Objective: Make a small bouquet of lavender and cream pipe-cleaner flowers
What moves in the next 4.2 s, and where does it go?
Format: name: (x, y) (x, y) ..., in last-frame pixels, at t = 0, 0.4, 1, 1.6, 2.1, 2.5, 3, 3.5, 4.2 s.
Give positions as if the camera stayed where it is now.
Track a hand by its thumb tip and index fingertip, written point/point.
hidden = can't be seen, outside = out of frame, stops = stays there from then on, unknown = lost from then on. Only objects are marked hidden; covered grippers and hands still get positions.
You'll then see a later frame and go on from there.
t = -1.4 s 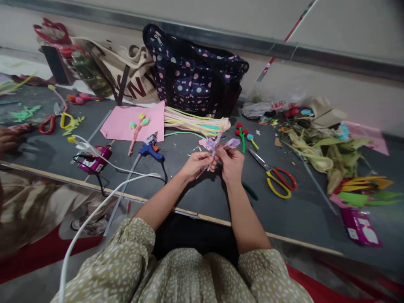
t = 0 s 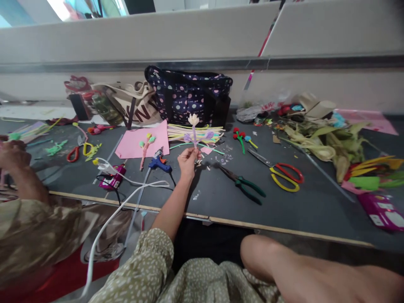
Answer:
lavender and cream pipe-cleaner bouquet: (195, 141) (198, 142) (210, 142) (210, 142) (210, 144) (206, 143) (207, 141) (211, 140) (211, 142)
left hand: (197, 150)/(197, 150) (198, 151)/(198, 152) (201, 154)/(202, 153) (205, 155)/(205, 155) (208, 156)/(208, 156) (204, 154)/(204, 155) (203, 155)/(204, 154) (205, 156)/(206, 155) (206, 156)/(207, 156)

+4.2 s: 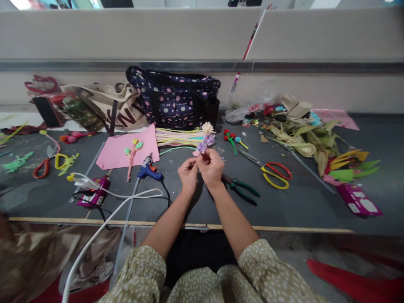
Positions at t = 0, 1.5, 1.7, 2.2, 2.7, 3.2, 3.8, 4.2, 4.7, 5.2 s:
lavender and cream pipe-cleaner bouquet: (204, 146) (199, 147) (199, 146) (201, 147) (200, 146) (202, 150) (191, 150) (192, 149) (203, 148) (204, 148)
left hand: (200, 161)/(200, 161) (198, 160)/(197, 158) (198, 159)/(197, 159) (197, 160)/(197, 160) (197, 160)/(197, 159) (198, 161)/(198, 160) (193, 158)/(193, 157) (195, 159)/(195, 157) (203, 163)/(206, 165) (203, 162)/(203, 162)

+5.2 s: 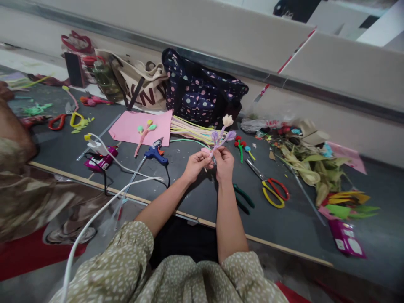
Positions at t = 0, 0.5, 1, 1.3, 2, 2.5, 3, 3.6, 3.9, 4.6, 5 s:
lavender and cream pipe-cleaner bouquet: (217, 146) (215, 147) (213, 147) (209, 145) (196, 141) (194, 141) (204, 143) (212, 147) (209, 148) (191, 142) (197, 142)
left hand: (212, 159)/(211, 158) (211, 157)/(211, 158) (209, 157)/(209, 157) (209, 157)/(206, 156) (200, 148)/(198, 147) (198, 147)/(196, 146) (205, 153)/(205, 152) (209, 156)/(208, 158) (208, 157)/(205, 157) (195, 145)/(193, 145) (200, 149)/(198, 147)
right hand: (216, 150)/(216, 152) (213, 152)/(215, 152) (210, 152)/(209, 152) (209, 152)/(208, 152) (196, 161)/(197, 162) (198, 160)/(199, 156) (209, 151)/(206, 151) (209, 152)/(210, 156) (208, 152)/(206, 153) (194, 164)/(195, 166) (206, 153)/(204, 154)

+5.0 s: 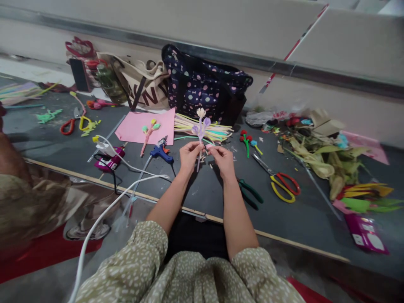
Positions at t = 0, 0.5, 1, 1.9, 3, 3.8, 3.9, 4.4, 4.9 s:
lavender and cream pipe-cleaner bouquet: (201, 139) (213, 151) (205, 147) (209, 123) (223, 124) (222, 142) (225, 142) stops
long lavender pipe cleaner: hidden hidden hidden (222, 128) hidden (232, 152) (234, 155) (235, 157) (254, 188)
left hand: (204, 145)/(202, 144) (217, 154)/(214, 156) (207, 149)/(206, 152) (212, 126)/(208, 132) (223, 131)/(220, 132) (222, 150)/(219, 150) stops
right hand: (210, 149)/(208, 150) (214, 149)/(215, 152) (226, 136)/(224, 138) (224, 130)/(223, 132) unknown

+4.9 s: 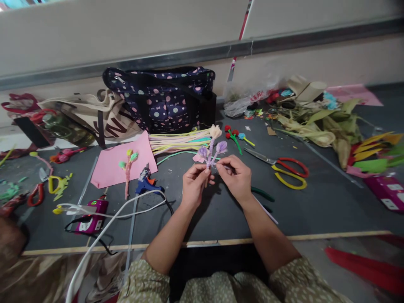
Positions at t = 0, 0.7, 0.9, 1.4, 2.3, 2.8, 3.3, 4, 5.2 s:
lavender and cream pipe-cleaner bouquet: (210, 159) (211, 159) (211, 159) (214, 159) (214, 161) (213, 161) (208, 160) (206, 165) (208, 167)
long lavender pipe cleaner: (260, 204) (255, 200) (255, 199) (256, 199) (258, 199) (256, 197) (250, 200) (263, 218) hidden
left hand: (210, 171)/(208, 168) (213, 173)/(208, 171) (215, 173)/(209, 171) (215, 173)/(212, 170) (213, 172)/(211, 168) (209, 170)/(209, 169) (203, 166)/(202, 168) (206, 168)/(204, 170) (208, 171)/(208, 173)
right hand: (219, 165)/(218, 168) (216, 168)/(215, 170) (215, 168)/(215, 170) (218, 169)/(215, 169) (217, 167)/(215, 168) (214, 168)/(213, 169) (209, 169)/(208, 170) (207, 169)/(212, 168) (210, 172)/(213, 171)

